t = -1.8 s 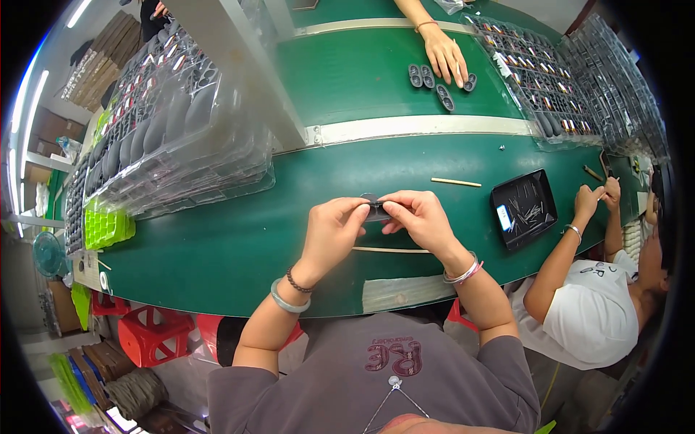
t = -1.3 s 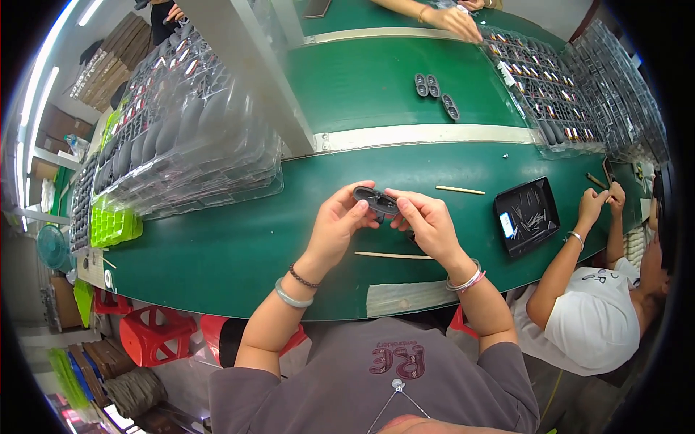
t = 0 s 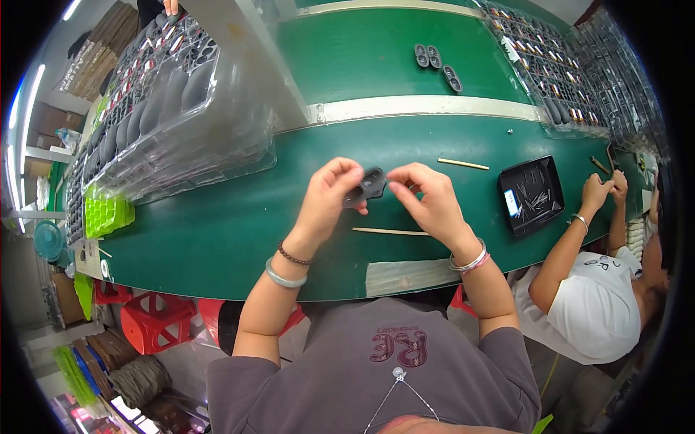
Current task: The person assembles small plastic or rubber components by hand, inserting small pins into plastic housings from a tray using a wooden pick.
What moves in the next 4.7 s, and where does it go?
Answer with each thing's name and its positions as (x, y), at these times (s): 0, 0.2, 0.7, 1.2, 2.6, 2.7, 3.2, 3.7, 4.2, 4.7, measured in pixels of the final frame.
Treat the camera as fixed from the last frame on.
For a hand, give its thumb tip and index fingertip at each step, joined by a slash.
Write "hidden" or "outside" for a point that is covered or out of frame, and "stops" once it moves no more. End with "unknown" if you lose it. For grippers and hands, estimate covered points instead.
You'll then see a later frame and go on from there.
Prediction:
dark gray oval outer lid shell: (365, 188) (330, 172) (321, 170) (323, 172) (347, 179) (350, 182) (360, 188) (343, 182) stops
dark gray two-cavity lid liner: (366, 184) (330, 170) (321, 169) (323, 171) (347, 177) (351, 180) (361, 187) (346, 181) stops
flat black pry tool: (375, 193) (375, 193) (375, 193) (370, 195) (401, 186) (395, 192) (384, 190) (358, 182) stops
left hand: (357, 168)/(364, 169) (314, 159)/(339, 153) (305, 156)/(326, 149) (308, 156)/(328, 151) (331, 162)/(356, 160) (334, 165)/(358, 163) (349, 175)/(361, 171) (334, 175)/(340, 171) (338, 177)/(344, 175) (327, 164)/(346, 172)
right hand: (395, 185)/(391, 175) (393, 195)/(391, 182) (375, 201)/(364, 181) (378, 204)/(375, 187) (398, 170)/(391, 168) (388, 180)/(384, 181) (380, 192)/(375, 175) (358, 191)/(359, 171) (357, 194)/(357, 177) (354, 189)/(356, 178)

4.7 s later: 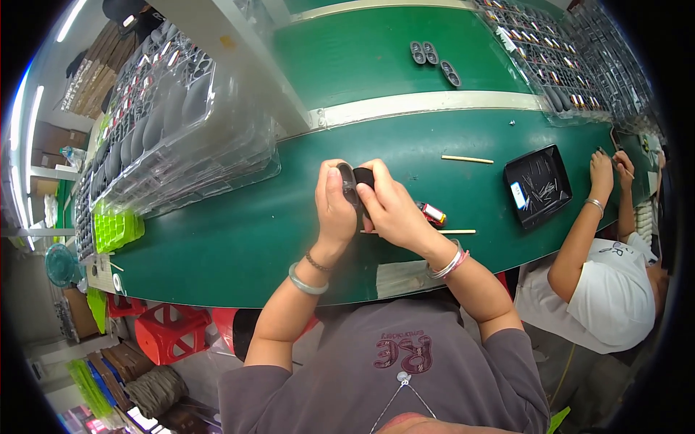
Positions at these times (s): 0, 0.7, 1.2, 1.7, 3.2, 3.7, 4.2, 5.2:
dark gray oval outer lid shell: (347, 186) (351, 181) (351, 182) (351, 176) (374, 185) (377, 180) (376, 187) (373, 186)
dark gray two-cavity lid liner: (351, 186) (367, 176) (389, 163) (393, 169) (379, 178) (377, 174) (376, 182) (373, 182)
flat black pry tool: (364, 181) (374, 203) stops
left hand: (331, 168)/(350, 174) (332, 163)/(353, 166) (325, 158)/(355, 165) (342, 166)/(359, 157) (356, 175)/(382, 168) (368, 179)/(372, 175) (364, 187)/(370, 182) (359, 187)/(365, 177)
right hand: (359, 191)/(361, 179) (371, 179)/(376, 177) (393, 166)/(378, 170) (388, 169)/(379, 163) (382, 174)/(375, 158) (391, 176)/(392, 171) (387, 184)/(385, 183) (385, 188)/(383, 180)

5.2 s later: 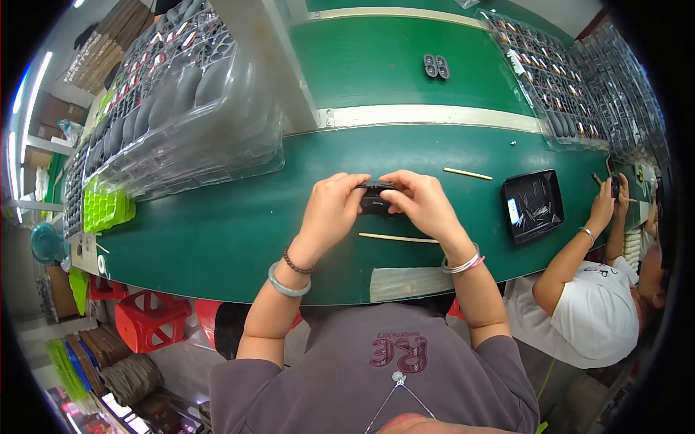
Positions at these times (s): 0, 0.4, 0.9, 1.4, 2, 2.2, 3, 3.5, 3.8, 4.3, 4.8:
dark gray oval outer lid shell: (375, 190) (379, 196) (378, 193) (385, 184) (389, 184) (384, 179) (380, 180) (371, 181) (370, 184) (373, 178) (380, 182)
dark gray two-cavity lid liner: (375, 186) (379, 190) (378, 188) (385, 178) (389, 180) (384, 174) (379, 176) (371, 177) (371, 180) (373, 174) (380, 178)
left hand: (361, 189)/(367, 180) (370, 195)/(376, 185) (370, 191)/(380, 185) (375, 187)/(381, 177) (377, 187)/(377, 178) (378, 181)/(379, 171) (376, 182)/(379, 169) (367, 173)/(373, 167) (365, 177)/(370, 172) (358, 173)/(367, 163) (367, 183)/(368, 173)
right hand: (387, 193)/(385, 185) (389, 190)/(381, 185) (389, 187)/(380, 183) (389, 176)/(384, 170) (390, 177)/(386, 170) (392, 171)/(388, 163) (391, 173)/(383, 166) (385, 182)/(374, 168) (382, 183)/(370, 171) (393, 176)/(381, 168) (391, 181)/(387, 175)

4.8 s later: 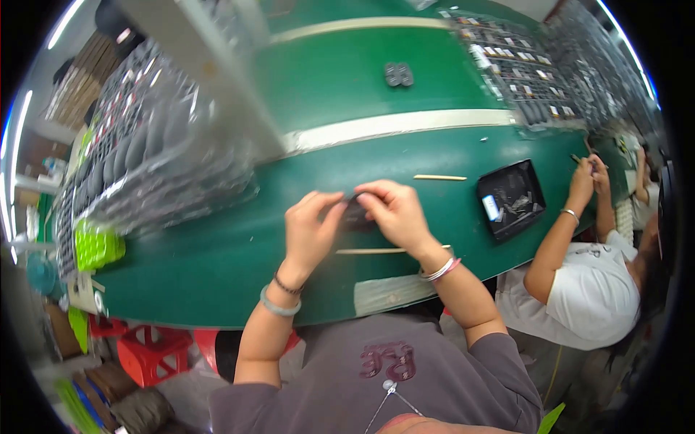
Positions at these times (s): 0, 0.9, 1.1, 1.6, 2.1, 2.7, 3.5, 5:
dark gray oval outer lid shell: (352, 201) (331, 208) (329, 205) (331, 207) (335, 207) (339, 207) (358, 203) hidden
dark gray two-cavity lid liner: (352, 196) (331, 204) (329, 201) (332, 204) (336, 204) (339, 204) (356, 200) hidden
left hand: (339, 203)/(340, 193) (325, 207)/(324, 199) (321, 207)/(322, 199) (324, 207)/(324, 199) (328, 210)/(328, 201) (333, 211)/(332, 202) (354, 207)/(346, 200) (343, 198)/(349, 183)
right hand: (362, 198)/(358, 193) (348, 203)/(349, 200) (344, 207)/(349, 203) (349, 206)/(349, 201) (356, 208)/(353, 205) (357, 207)/(355, 204) (374, 194)/(371, 190) (381, 181)/(351, 193)

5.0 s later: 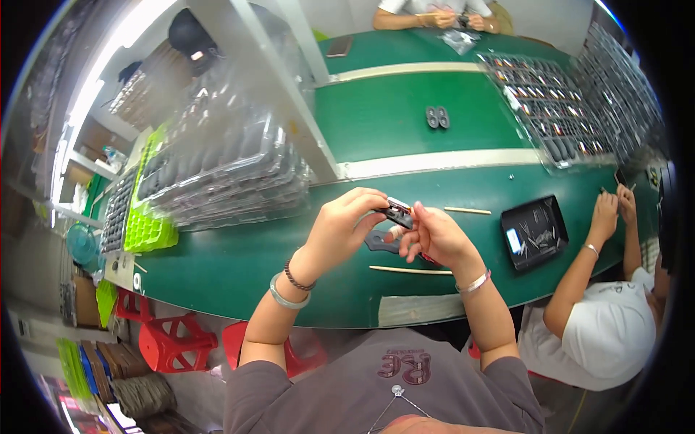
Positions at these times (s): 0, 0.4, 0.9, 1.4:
dark gray oval outer lid shell: hidden (412, 224) (390, 217) (384, 232)
dark gray two-cavity lid liner: hidden (413, 221) (391, 215) (386, 230)
black earbud case insert with battery and red circuit board: (397, 213) (441, 182) (407, 214) (399, 223)
left hand: (380, 216)/(386, 203) (395, 214)/(394, 202) (386, 219)/(385, 215) (380, 220)/(386, 218)
right hand: (414, 206)/(389, 216) (451, 184)/(436, 179) (415, 214)/(400, 208) (411, 221)/(392, 217)

